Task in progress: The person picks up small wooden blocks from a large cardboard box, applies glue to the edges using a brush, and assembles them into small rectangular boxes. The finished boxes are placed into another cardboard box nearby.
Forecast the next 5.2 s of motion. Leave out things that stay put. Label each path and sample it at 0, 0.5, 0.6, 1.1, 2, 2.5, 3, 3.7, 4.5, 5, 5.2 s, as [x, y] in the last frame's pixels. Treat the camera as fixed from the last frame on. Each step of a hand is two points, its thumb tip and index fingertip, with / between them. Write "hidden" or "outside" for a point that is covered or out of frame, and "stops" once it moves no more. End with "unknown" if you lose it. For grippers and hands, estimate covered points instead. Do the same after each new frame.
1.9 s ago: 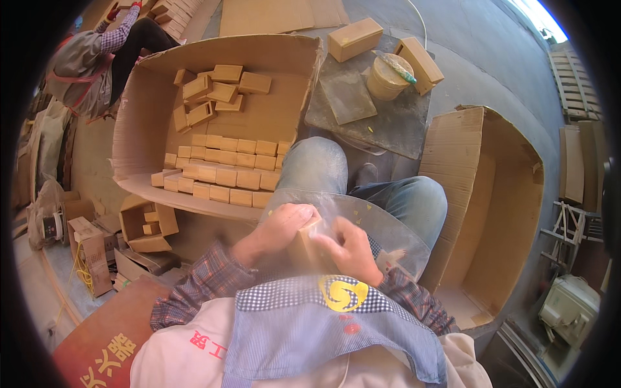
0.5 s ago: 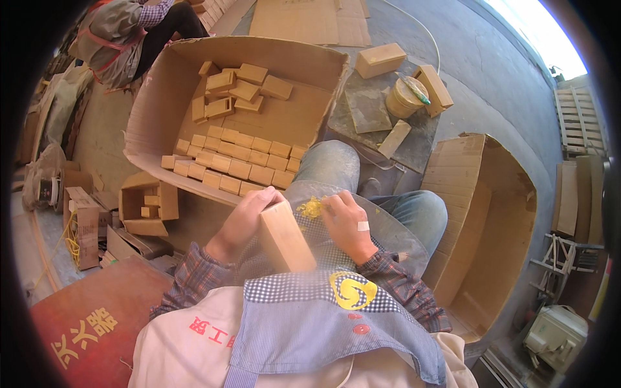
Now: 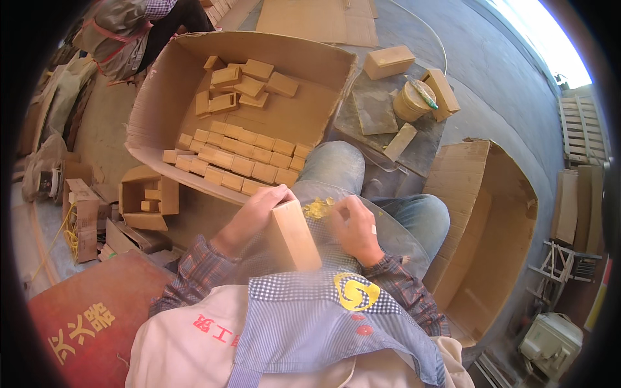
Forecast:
small rectangular wooden box: [294, 236] [310, 239] [311, 240] [326, 214] [454, 243] [442, 275] [453, 249] hidden hidden hidden hidden
small rectangular wooden box: [282, 84] [282, 84] [282, 84] [282, 84] [282, 84] [282, 84] [282, 84] [282, 84] [285, 89] [291, 75] [320, 100]
left hand: [283, 185]/[296, 211] [315, 197]/[320, 218] [315, 198]/[321, 219] [319, 164]/[326, 187] [300, 126]/[302, 131] [296, 131]/[293, 133] [290, 137]/[286, 138] [262, 126]/[251, 126] [271, 90]/[272, 81] [282, 99]/[270, 72] [301, 120]/[290, 84]
right hand: [332, 212]/[337, 211] [316, 230]/[331, 226] [319, 229]/[331, 226] [323, 242]/[346, 206] [446, 248]/[458, 250] [435, 281]/[446, 281] [445, 254]/[454, 257] [483, 231]/[493, 226] [450, 187]/[452, 182] [446, 179]/[446, 175] [397, 180]/[413, 153]

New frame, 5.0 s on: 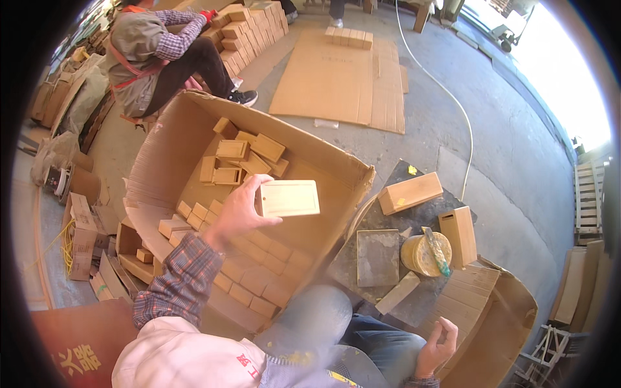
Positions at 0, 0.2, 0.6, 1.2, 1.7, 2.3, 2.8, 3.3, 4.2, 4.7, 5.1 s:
small rectangular wooden box: [289, 198] [301, 300] [328, 385] outside [320, 381] [312, 351] [313, 347] [312, 350] [312, 357] [301, 364] [302, 357]
putty knife with green handle: [437, 252] [437, 252] [437, 252] [437, 252] [437, 252] [433, 248] [344, 349] [342, 345] [435, 250] [441, 256] [441, 256]
square gray sanding pad: [377, 257] [377, 257] [377, 257] [377, 257] [377, 257] [377, 257] [377, 257] [377, 257] [377, 257] [374, 252] [396, 311]
left hand: [278, 220]/[269, 181] [282, 294]/[278, 237] [304, 376]/[311, 343] outside/[318, 362] [318, 380]/[312, 349] [307, 346]/[314, 322] [304, 348]/[318, 320] [312, 350]/[320, 326] [303, 352]/[317, 329] [296, 357]/[307, 334] [300, 353]/[311, 331]
right hand: [438, 326]/[439, 322] [379, 345]/[404, 322] [338, 379]/[366, 335] [338, 378]/[351, 335] [333, 361]/[353, 332] [431, 254]/[437, 252] [347, 350]/[347, 345] [349, 346]/[346, 342] [437, 252]/[440, 246] [369, 258]/[392, 253] [398, 306]/[400, 290]

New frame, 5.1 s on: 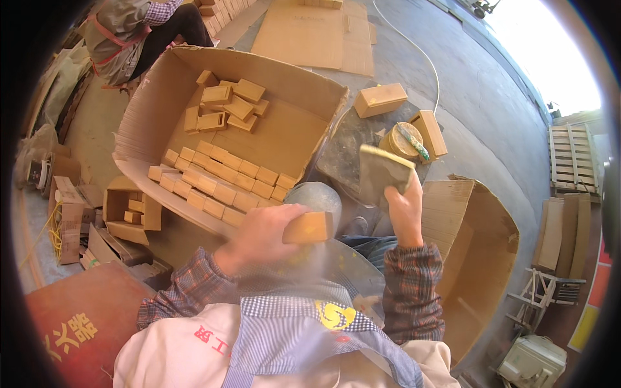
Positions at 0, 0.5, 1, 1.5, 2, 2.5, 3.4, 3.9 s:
small rectangular wooden box: [307, 228] [310, 233] [307, 233] [321, 207] [366, 246] [365, 252] [357, 257] [361, 243]
square gray sanding pad: [384, 175] [345, 232] [341, 229] [359, 180] [356, 167] stops
left hand: [301, 243]/[310, 213] [311, 246]/[316, 216] [312, 246]/[315, 216] [321, 232]/[309, 194] [365, 238]/[376, 219] [361, 250]/[370, 236] [356, 244]/[356, 234] [291, 246]/[285, 242]
right hand: [385, 185]/[384, 170] [326, 228]/[332, 227] [318, 237]/[321, 234] [362, 188]/[362, 166] [392, 236]/[357, 218] [388, 243]/[358, 227] [376, 244]/[350, 233] [387, 238]/[349, 228]

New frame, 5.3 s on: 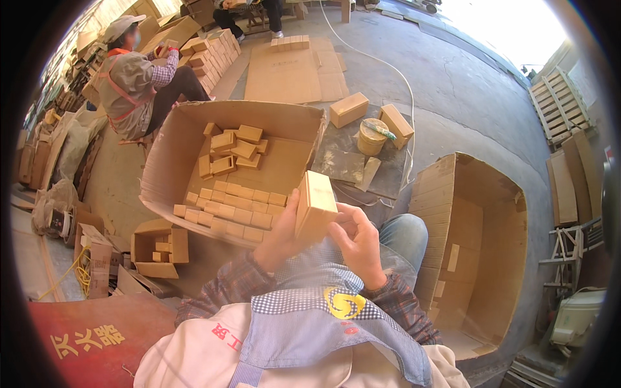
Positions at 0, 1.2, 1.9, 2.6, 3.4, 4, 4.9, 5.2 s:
small rectangular wooden box: [315, 207] [260, 192] [269, 180] [272, 190] [264, 206] hidden hidden hidden
left hand: [295, 189]/[325, 198] [242, 186]/[236, 185] [253, 178]/[249, 176] [274, 200]/[274, 181] [265, 209]/[269, 198] [294, 213]/[294, 219] [288, 206]/[286, 209] [264, 162]/[253, 166]
right hand: [329, 225]/[335, 205] [330, 211]/[328, 203] [269, 218]/[263, 182] [306, 204]/[309, 182] [304, 205]/[303, 188] [304, 207]/[302, 192] stops

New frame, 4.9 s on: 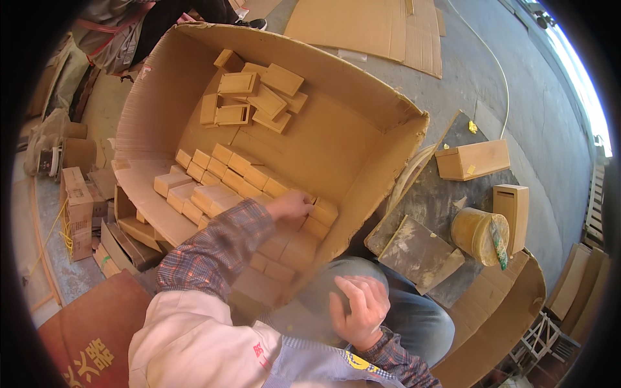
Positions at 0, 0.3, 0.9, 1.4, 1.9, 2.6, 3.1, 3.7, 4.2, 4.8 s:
small rectangular wooden box: [267, 102] [267, 102] [270, 101] [301, 166] [419, 348] outside [370, 387] [372, 367] [342, 349] [383, 353]
putty knife with green handle: [498, 243] [498, 243] [498, 243] [498, 243] [498, 243] [498, 243] [498, 243] [499, 245] [492, 219] [493, 286]
left hand: [311, 208]/[307, 207] [294, 129]/[277, 126] [285, 112]/[255, 104] [301, 200]/[278, 143] [383, 372]/[386, 308] [365, 363]/[395, 348] [367, 364]/[359, 320] [367, 357]/[379, 325] [349, 330]/[364, 305] [374, 356]/[392, 331]
right hand: [332, 293]/[338, 278] [331, 298]/[336, 283] [325, 305]/[331, 294] [341, 281]/[353, 261] [404, 338]/[443, 314] [365, 382]/[418, 379] [349, 377]/[401, 370] [492, 254]/[506, 242] [486, 227]/[494, 225] [492, 290]/[491, 282]

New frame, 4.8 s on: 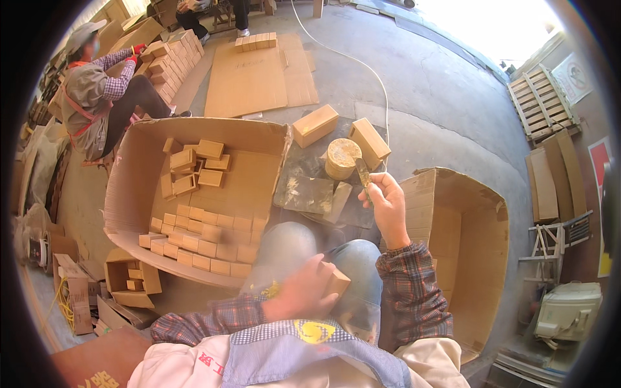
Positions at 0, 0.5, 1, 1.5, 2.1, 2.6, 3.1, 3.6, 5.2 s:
putty knife with green handle: [364, 178] [376, 174] [359, 160] [347, 162] [346, 162] [344, 162] [344, 162] [383, 166] [399, 191]
round yellow-stained jar lid: [343, 153] [346, 157] [334, 138] [331, 138] [331, 139] [331, 139] [330, 137] [342, 152] [346, 154]
left hand: [333, 297]/[330, 264] [350, 175]/[346, 135] [339, 134]/[334, 139] [333, 130]/[334, 142] [330, 130]/[335, 141] [330, 130]/[335, 141] [327, 128]/[332, 139] [356, 162]/[333, 132] [355, 173]/[360, 174]
right hand: [370, 183]/[365, 179] [379, 182]/[378, 183] [361, 164]/[364, 164] [350, 163]/[354, 162] [348, 164]/[354, 163] [348, 161]/[351, 160] [349, 160]/[354, 161] [387, 170]/[386, 174] [398, 200]/[397, 196]

